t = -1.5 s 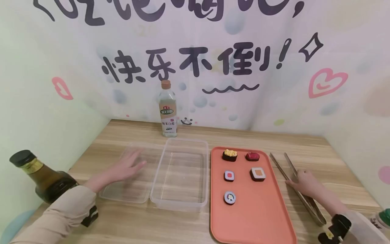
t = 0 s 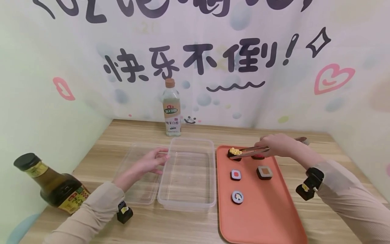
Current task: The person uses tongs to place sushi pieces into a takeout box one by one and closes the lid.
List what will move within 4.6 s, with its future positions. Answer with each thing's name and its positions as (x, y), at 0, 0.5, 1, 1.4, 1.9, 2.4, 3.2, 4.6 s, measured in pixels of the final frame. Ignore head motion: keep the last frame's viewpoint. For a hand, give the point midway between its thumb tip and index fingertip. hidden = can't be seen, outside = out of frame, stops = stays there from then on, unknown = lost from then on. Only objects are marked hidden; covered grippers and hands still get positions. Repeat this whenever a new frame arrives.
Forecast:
metal tongs: (269, 148) (270, 147) (252, 133) (214, 138) (206, 140) (242, 134) (305, 152) (269, 126)
yellow corn-topped sushi: (235, 154) (233, 150) (211, 135) (185, 148) (181, 152) stops
red roe-topped sushi: (258, 157) (258, 157) (258, 157) (258, 157) (258, 157) (258, 157) (258, 157) (227, 129)
right hand: (258, 153) (255, 151) (236, 138) (203, 144) (197, 147) (231, 139) (290, 154) (255, 131)

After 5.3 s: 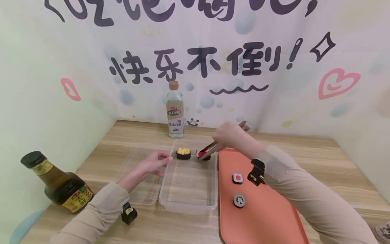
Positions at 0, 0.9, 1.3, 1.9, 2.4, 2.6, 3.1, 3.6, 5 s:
metal tongs: (222, 141) (249, 140) (273, 160) (281, 172) (279, 155) (269, 147) (227, 153) (208, 161) (312, 168)
small square sushi roll with red center: (238, 178) (238, 178) (238, 178) (238, 177) (233, 157) (223, 147) (189, 162) (177, 174) (177, 174)
right hand: (220, 147) (238, 146) (262, 162) (271, 175) (268, 158) (258, 151) (217, 157) (202, 166) (303, 172)

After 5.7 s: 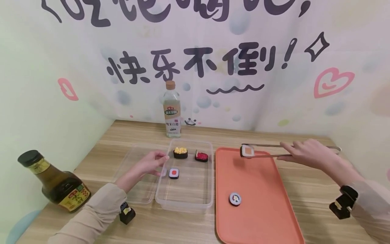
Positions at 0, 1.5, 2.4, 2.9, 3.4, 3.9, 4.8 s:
metal tongs: (291, 150) (235, 151) (275, 180) (265, 153) (211, 171) (215, 169) (307, 184)
large square sushi roll with orange center: (247, 151) (198, 171) stops
round sushi roll: (235, 199) (235, 199) (235, 197) (219, 158) (175, 187) (172, 195) (172, 195)
right hand: (282, 152) (228, 158) (271, 183) (260, 157) (211, 176) (214, 174) (302, 185)

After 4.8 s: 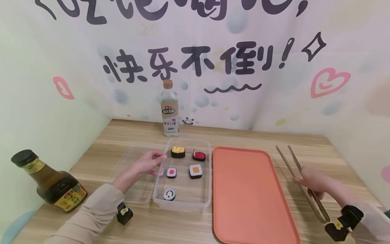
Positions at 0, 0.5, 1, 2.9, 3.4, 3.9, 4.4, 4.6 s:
metal tongs: (303, 183) (306, 190) (304, 189) (300, 192) stops
clear plastic lid: (135, 174) (135, 174) (135, 174) (134, 173) (137, 157) (145, 144) (184, 122) (190, 127)
left hand: (166, 157) (166, 157) (165, 157) (126, 150) (120, 142) (131, 121) (162, 121) (166, 119)
right hand: (298, 184) (300, 187) (298, 188) (137, 156) (149, 136) (173, 124) (207, 121) (213, 119)

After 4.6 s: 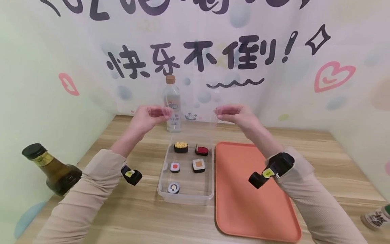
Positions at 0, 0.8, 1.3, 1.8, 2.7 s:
clear plastic lid: (192, 122) (194, 145) (189, 161) (188, 165) (187, 165)
left hand: (169, 115) (170, 130) (168, 153) (169, 151) (171, 144)
right hand: (215, 114) (214, 129) (209, 150) (210, 150) (210, 147)

